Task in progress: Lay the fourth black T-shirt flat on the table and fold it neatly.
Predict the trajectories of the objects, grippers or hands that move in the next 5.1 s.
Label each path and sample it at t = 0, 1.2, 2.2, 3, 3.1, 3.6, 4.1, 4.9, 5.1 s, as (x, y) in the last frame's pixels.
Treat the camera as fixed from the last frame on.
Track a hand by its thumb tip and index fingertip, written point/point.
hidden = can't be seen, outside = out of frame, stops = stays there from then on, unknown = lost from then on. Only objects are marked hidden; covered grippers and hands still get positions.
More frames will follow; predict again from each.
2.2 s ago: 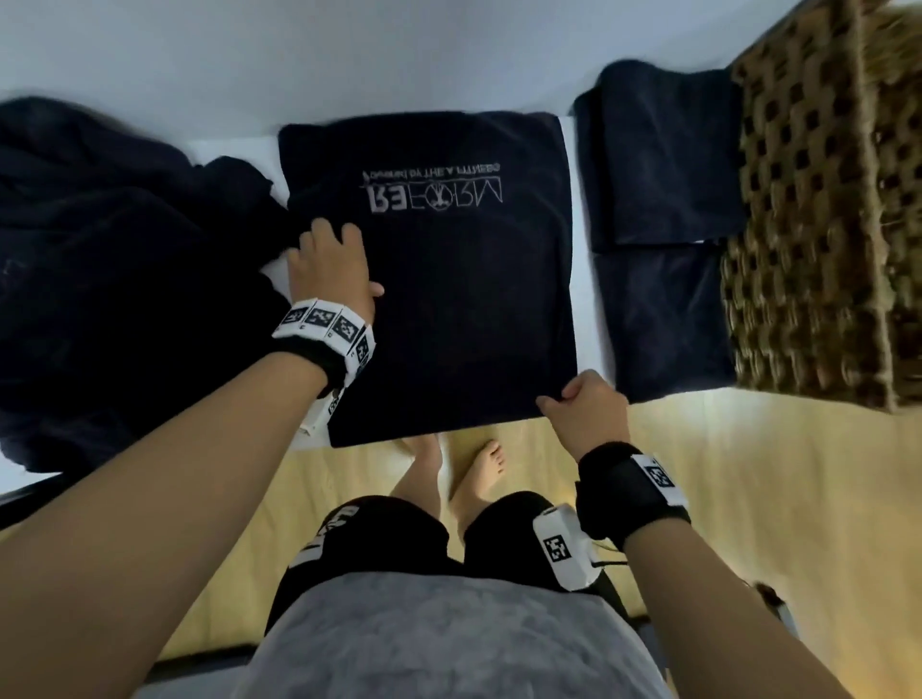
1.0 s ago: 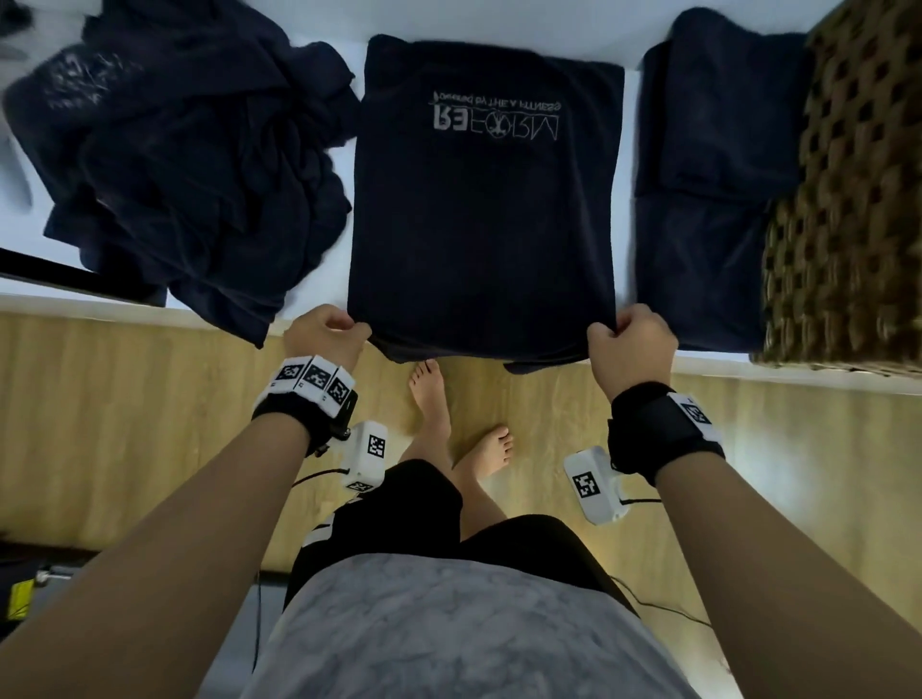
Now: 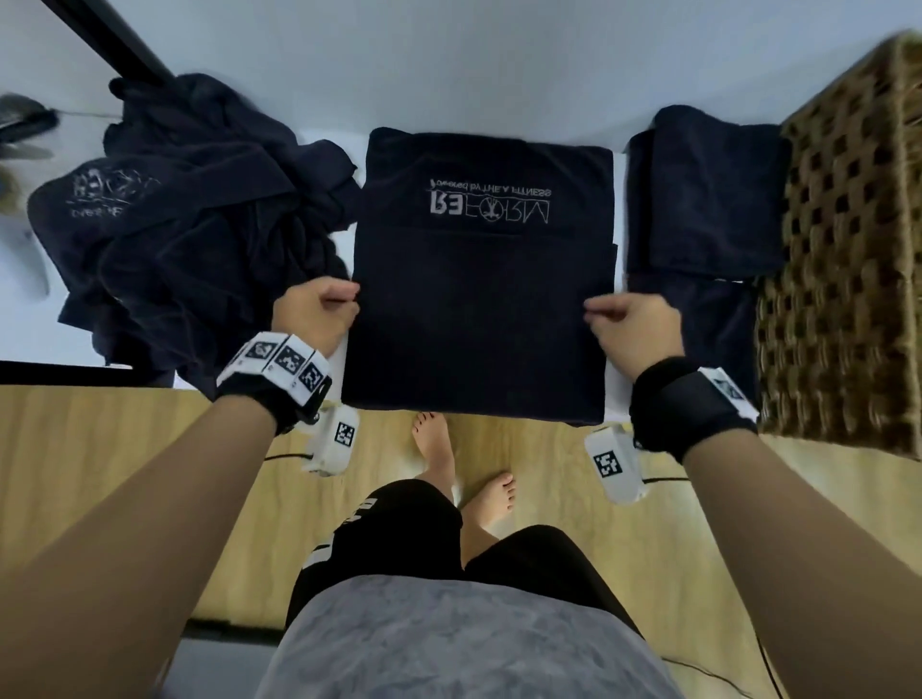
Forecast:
black T-shirt with white logo: (483, 277) (485, 301) (495, 243) (483, 224) (486, 226) (467, 207) (470, 219) (555, 31) (543, 23)
left hand: (352, 303)/(356, 287) (370, 410)/(347, 411) (349, 278)/(344, 281) (384, 136)/(378, 151) (392, 141)/(381, 160) (381, 142)/(372, 137) (351, 170)/(317, 155) outside outside
right hand: (595, 315)/(585, 304) (592, 417)/(587, 427) (617, 259)/(625, 268) (602, 151)/(601, 159) (584, 164)/(586, 166) (565, 181)/(584, 177) (594, 176)/(585, 196) outside/(825, 4) outside

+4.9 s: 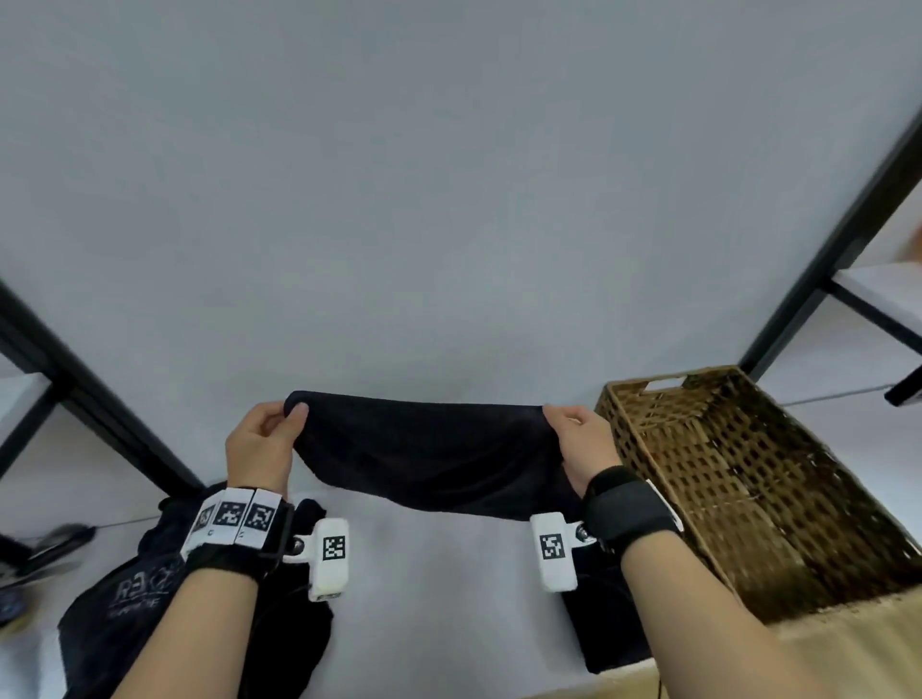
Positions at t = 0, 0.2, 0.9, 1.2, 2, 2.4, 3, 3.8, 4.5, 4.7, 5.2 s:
black T-shirt with white logo: (432, 453) (424, 460) (414, 540) (421, 564) (424, 601) (438, 569) (449, 543) (425, 478) (443, 594) stops
left hand: (299, 405)/(297, 405) (283, 382)/(276, 370) (234, 454)/(250, 444) (234, 467)/(251, 462) (276, 521)/(289, 512) (272, 490)/(276, 480) (278, 494)/(281, 488) (283, 522)/(304, 492) (326, 633)/(339, 639) (345, 613)/(344, 608) (392, 580)/(397, 536)
right hand: (544, 405)/(542, 413) (550, 394)/(553, 389) (558, 468)/(550, 467) (564, 478)/(530, 478) (567, 556)/(570, 560) (594, 479)/(578, 476) (589, 442)/(573, 441) (557, 458)/(542, 450) (558, 595)/(543, 590) (544, 586)/(534, 570) (478, 578)/(487, 530)

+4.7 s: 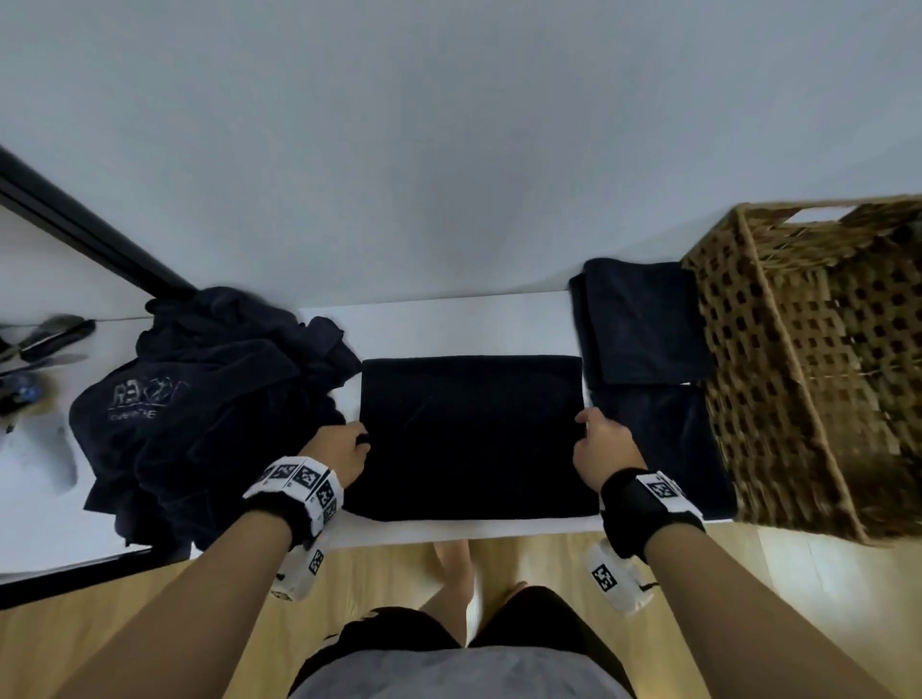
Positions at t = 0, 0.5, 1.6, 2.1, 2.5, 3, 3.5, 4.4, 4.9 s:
black T-shirt with white logo: (473, 437) (467, 426) (462, 426) (459, 419) (457, 416) (460, 421) (459, 428) (470, 399) (459, 392)
left hand: (365, 441)/(364, 434) (416, 411)/(423, 367) (395, 444)/(389, 430) (387, 384)/(379, 385) (381, 391)/(378, 386) (382, 392)/(376, 380) (381, 400)/(375, 389) (379, 368)/(372, 366) (371, 376)/(363, 387)
right hand: (589, 443)/(578, 423) (511, 421)/(527, 373) (524, 444)/(537, 439) (534, 430)/(538, 418) (516, 444)/(520, 439) (504, 479)/(509, 447) (504, 482)/(520, 470) (562, 384)/(579, 362) (570, 359)/(579, 342)

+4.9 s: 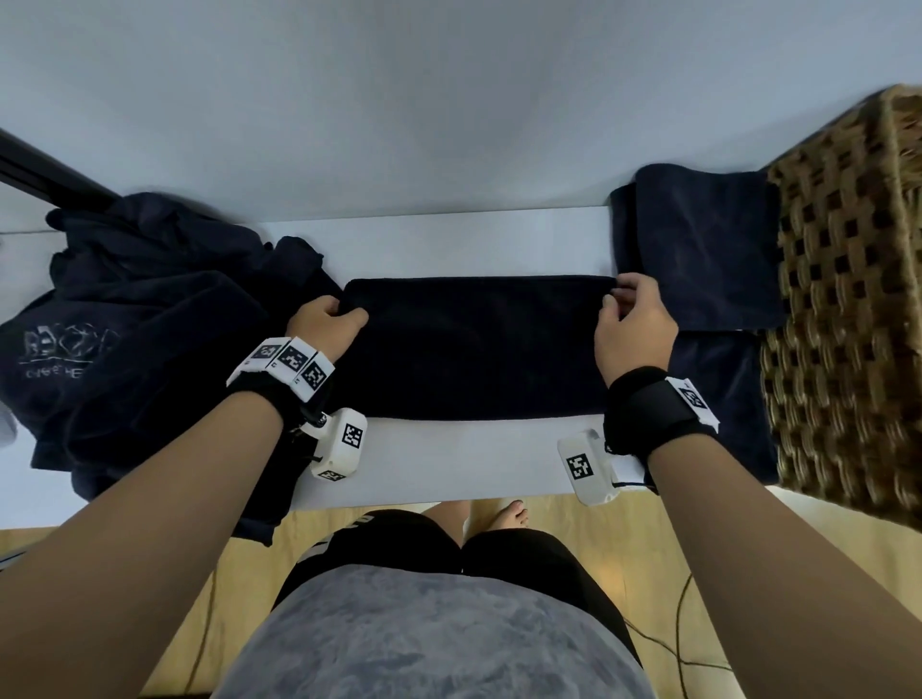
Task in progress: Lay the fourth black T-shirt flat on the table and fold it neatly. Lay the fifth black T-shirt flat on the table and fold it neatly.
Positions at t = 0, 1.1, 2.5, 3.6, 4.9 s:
black T-shirt with white logo: (475, 347) (462, 393) (716, 401) (707, 422) (707, 422)
black T-shirt with white logo: (144, 353) (144, 353) (144, 353) (174, 365) outside
left hand: (360, 313)/(351, 326) (492, 398)/(475, 349) (713, 401)/(681, 375) (286, 402)/(276, 404) unknown
right hand: (610, 300)/(622, 278) (511, 356)/(485, 377) (789, 401)/(829, 366) (433, 404)/(430, 385) unknown

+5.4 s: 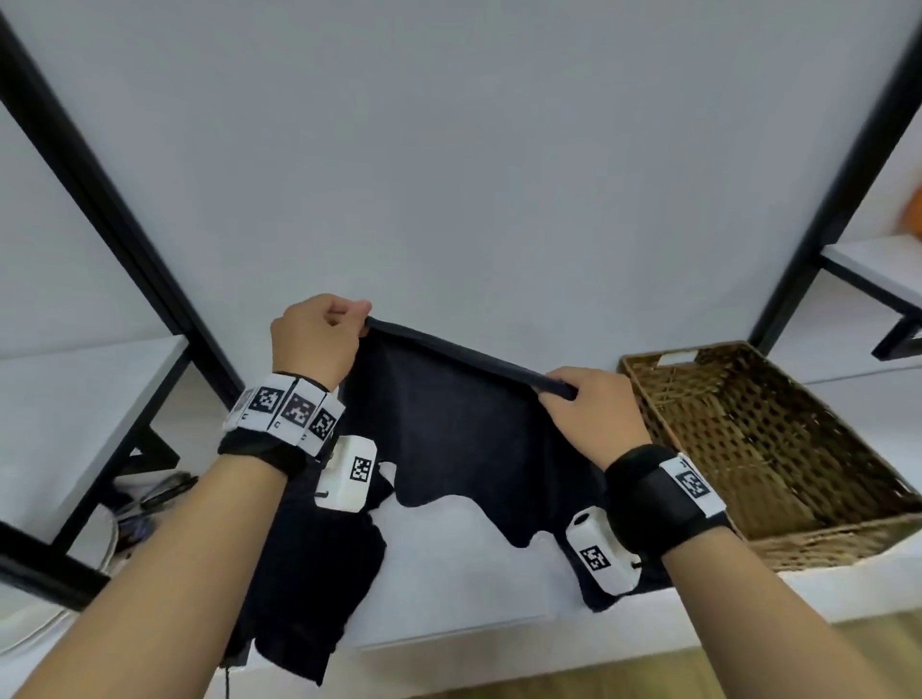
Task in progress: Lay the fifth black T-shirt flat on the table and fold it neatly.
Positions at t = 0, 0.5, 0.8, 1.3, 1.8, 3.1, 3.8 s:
black T-shirt with white logo: (461, 425) (512, 486) (534, 470) (479, 511) (462, 521) (469, 509) (465, 508)
left hand: (363, 295)/(363, 314) (427, 383)/(428, 372) (462, 347)/(467, 335) (388, 490)/(404, 470) (402, 513)/(396, 495) (408, 498)/(404, 472) (445, 594)/(446, 525)
right hand: (545, 391)/(538, 399) (597, 512)/(589, 501) (571, 540)/(565, 504) (455, 619)/(460, 581) (517, 543)/(533, 520) (518, 490)/(531, 456) (502, 575)/(500, 508)

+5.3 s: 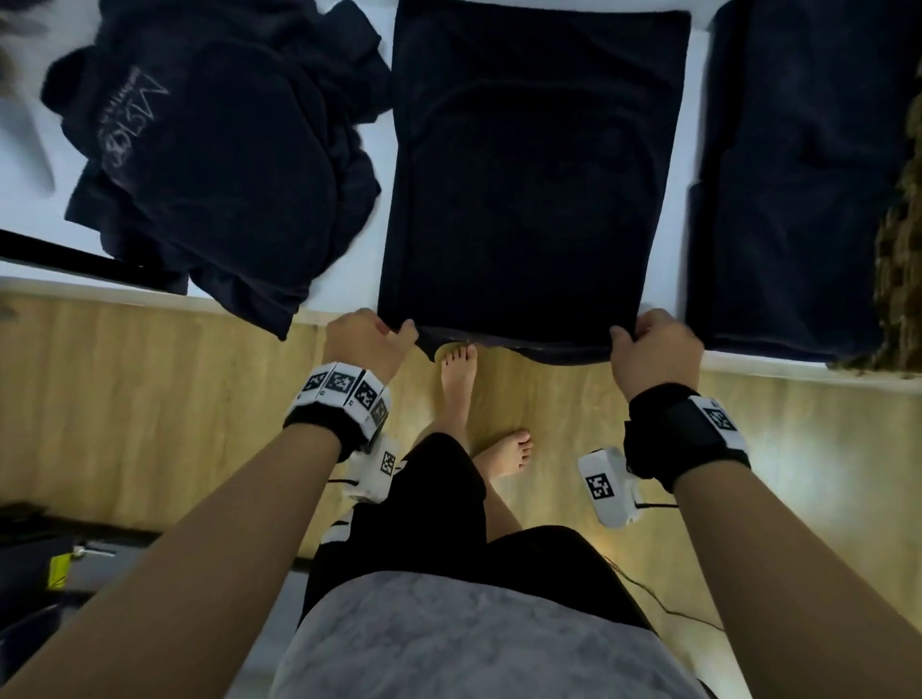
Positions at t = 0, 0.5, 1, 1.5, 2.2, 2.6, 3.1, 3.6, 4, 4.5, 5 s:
black T-shirt with white logo: (526, 187) (528, 197) (536, 184) (529, 174) (529, 185) (531, 201) (539, 186) (540, 111) (529, 84) (534, 116) (554, 97)
left hand: (409, 319)/(388, 341) (371, 299)/(357, 326) (328, 142)/(339, 184) (381, 76)/(373, 67) (389, 319)/(369, 341) (398, 323)/(393, 329) (358, 269)/(371, 249) (367, 106)/(373, 114) outside/(374, 7) (426, 6)/(416, 15) (449, 5)/(439, 2)
right hand: (619, 325)/(631, 334) (632, 324)/(643, 328) (725, 180)/(713, 166) (678, 149)/(701, 112) (616, 365)/(628, 363) (612, 359)/(622, 372) (680, 289)/(677, 290) (716, 166)/(723, 136) outside/(712, 38) (675, 27)/(672, 48) outside/(699, 8)

